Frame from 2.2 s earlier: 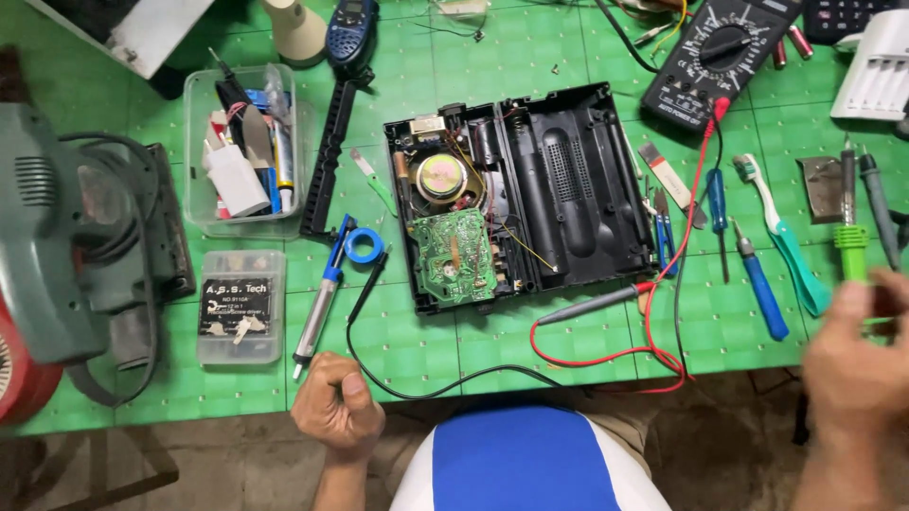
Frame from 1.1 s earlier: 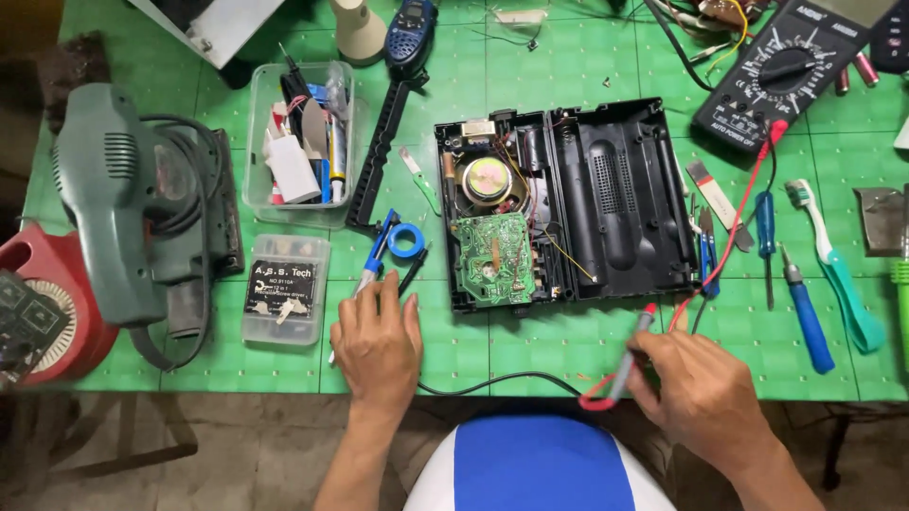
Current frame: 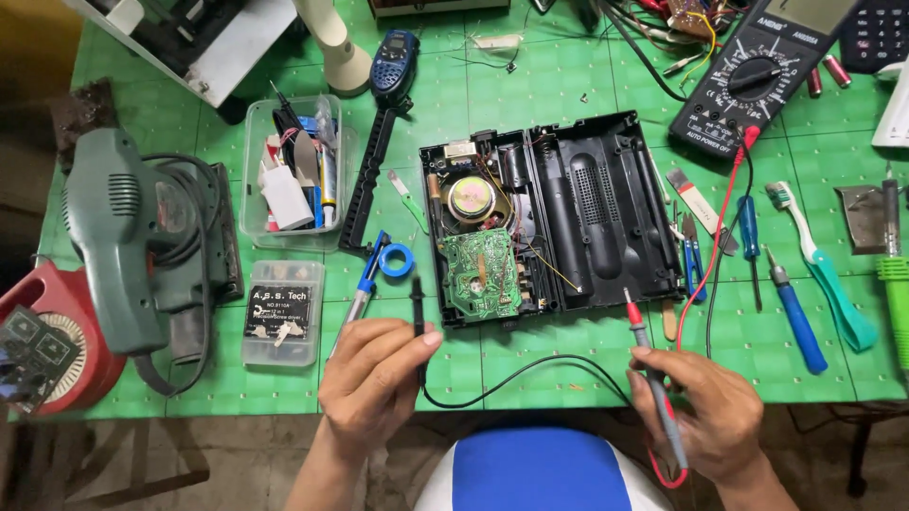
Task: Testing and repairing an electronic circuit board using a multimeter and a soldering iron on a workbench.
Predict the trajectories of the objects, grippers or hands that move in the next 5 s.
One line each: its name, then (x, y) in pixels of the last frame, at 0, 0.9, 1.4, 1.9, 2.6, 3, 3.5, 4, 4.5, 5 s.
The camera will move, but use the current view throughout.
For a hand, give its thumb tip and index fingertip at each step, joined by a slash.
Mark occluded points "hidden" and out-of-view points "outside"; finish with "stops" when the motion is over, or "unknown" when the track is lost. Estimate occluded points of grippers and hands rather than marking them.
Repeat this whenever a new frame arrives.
red and grey multimeter probe: (655, 380) (667, 365) (665, 343) (665, 342) (663, 344) (664, 344) (660, 350) stops
black multimeter probe: (419, 329) (473, 247) (467, 230) (520, 99) (524, 90) stops
left hand: (419, 344)/(429, 336) (454, 256)/(478, 244) (474, 231)/(472, 221) (541, 114)/(544, 110) (544, 100)/(540, 101) stops
right hand: (633, 376)/(647, 358) (646, 348)/(657, 320) (629, 322)/(633, 301) (633, 321)/(635, 303) (634, 320)/(634, 302) (634, 320)/(636, 303) (630, 326)/(630, 312) stops

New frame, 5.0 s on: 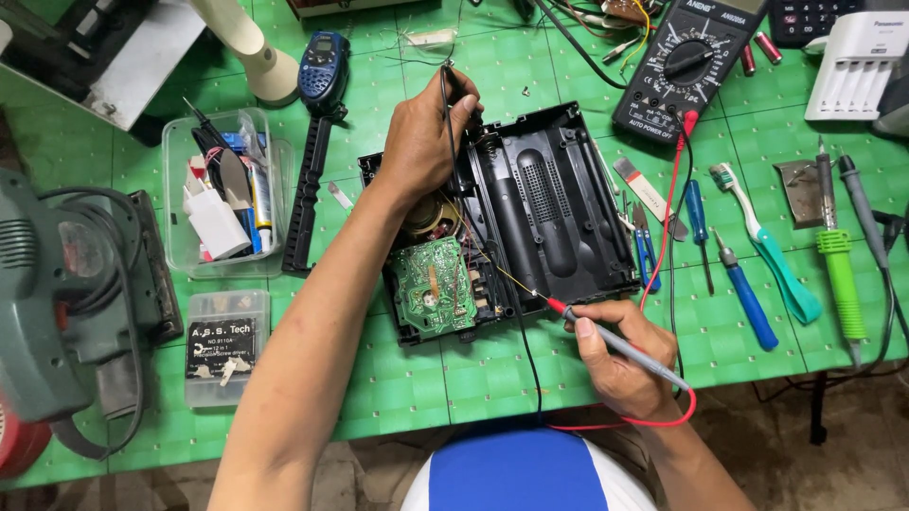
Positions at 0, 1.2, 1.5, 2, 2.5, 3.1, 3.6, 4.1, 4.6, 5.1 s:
red and grey multimeter probe: (615, 341) (614, 342) (610, 347) (626, 357) (607, 357) (573, 333) (573, 301) (630, 314) (623, 337) (621, 337)
black multimeter probe: (456, 85) (454, 83) (455, 84) (448, 91) (337, 361) (345, 380) (346, 371) (352, 372) (341, 355) (317, 289)
left hand: (474, 97)/(472, 101) (475, 98)/(473, 100) (475, 97)/(473, 101) (464, 99)/(468, 80) (352, 357)/(357, 336) (348, 384)/(354, 368) (347, 375)/(357, 360) (353, 377)/(358, 363) (345, 359)/(345, 345) (322, 293)/(323, 278)
right hand: (583, 323)/(580, 310) (581, 324)/(579, 311) (578, 327)/(578, 313) (598, 328)/(593, 315) (578, 340)/(586, 326) (560, 344)/(553, 302) (568, 300)/(566, 260) (590, 293)/(601, 280) (583, 315)/(585, 311) (584, 316)/(585, 310)

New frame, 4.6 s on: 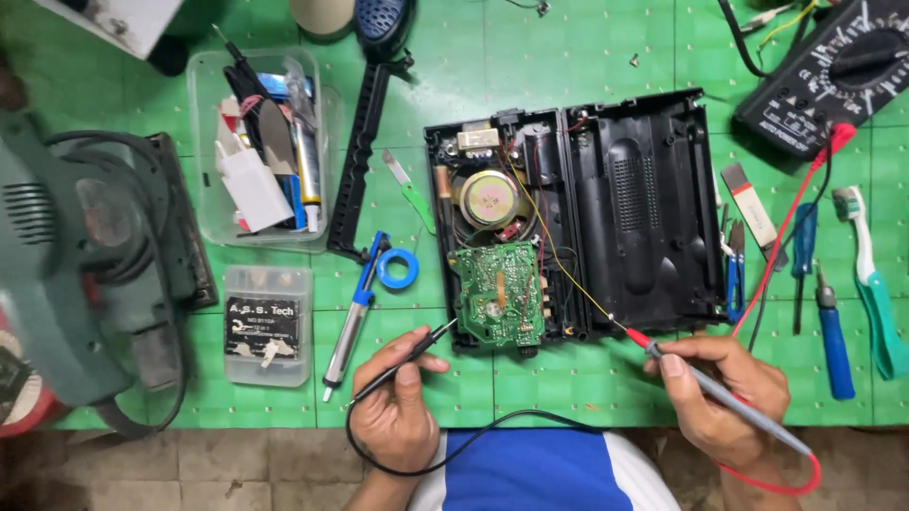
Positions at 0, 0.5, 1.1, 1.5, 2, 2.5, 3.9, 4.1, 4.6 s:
red and grey multimeter probe: (713, 387) (708, 384) (699, 372) (691, 370) (702, 370) (696, 370) (704, 384) stops
black multimeter probe: (402, 363) (393, 310) (474, 154) (496, 131) (490, 141) (501, 129) (520, 140) stops
left hand: (407, 369)/(406, 352) (399, 316)/(399, 295) (482, 158)/(488, 135) (509, 131)/(510, 120) (505, 141)/(509, 128) (510, 132)/(512, 123) (496, 153)/(523, 126) (500, 148)/(524, 126) (509, 142)/(526, 128)

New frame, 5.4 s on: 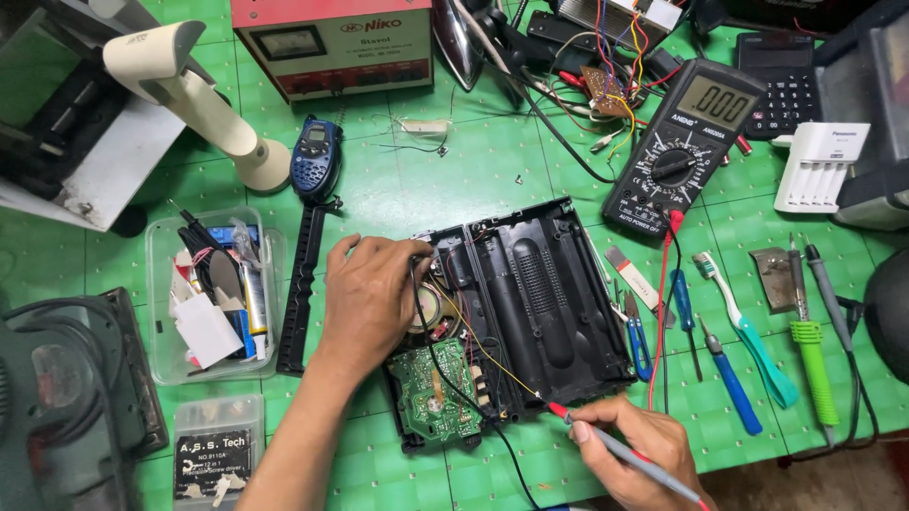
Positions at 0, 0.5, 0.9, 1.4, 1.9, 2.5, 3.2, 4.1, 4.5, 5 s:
red and grey multimeter probe: (621, 450) (621, 450) (622, 450) (625, 448) (618, 449) (662, 381) (605, 283) (559, 263) (550, 262) (550, 260)
black multimeter probe: (419, 258) (418, 257) (418, 258) (414, 256) (400, 260) (374, 313) (403, 436) (425, 453) stops
left hand: (426, 258)/(428, 254) (428, 258)/(427, 254) (425, 258)/(426, 253) (426, 256)/(424, 253) (416, 262)/(414, 253) (389, 310)/(392, 295) (417, 432)/(425, 414) (434, 451)/(442, 435) (428, 452)/(437, 435) (436, 449)/(441, 432)
right hand: (579, 428)/(580, 420) (578, 427)/(580, 419) (578, 427)/(579, 419) (581, 428)/(579, 419) (577, 428)/(577, 419) (613, 357)/(620, 335) (561, 264)/(571, 250) (521, 253)/(525, 242) (512, 254)/(515, 243) (513, 251)/(517, 242)

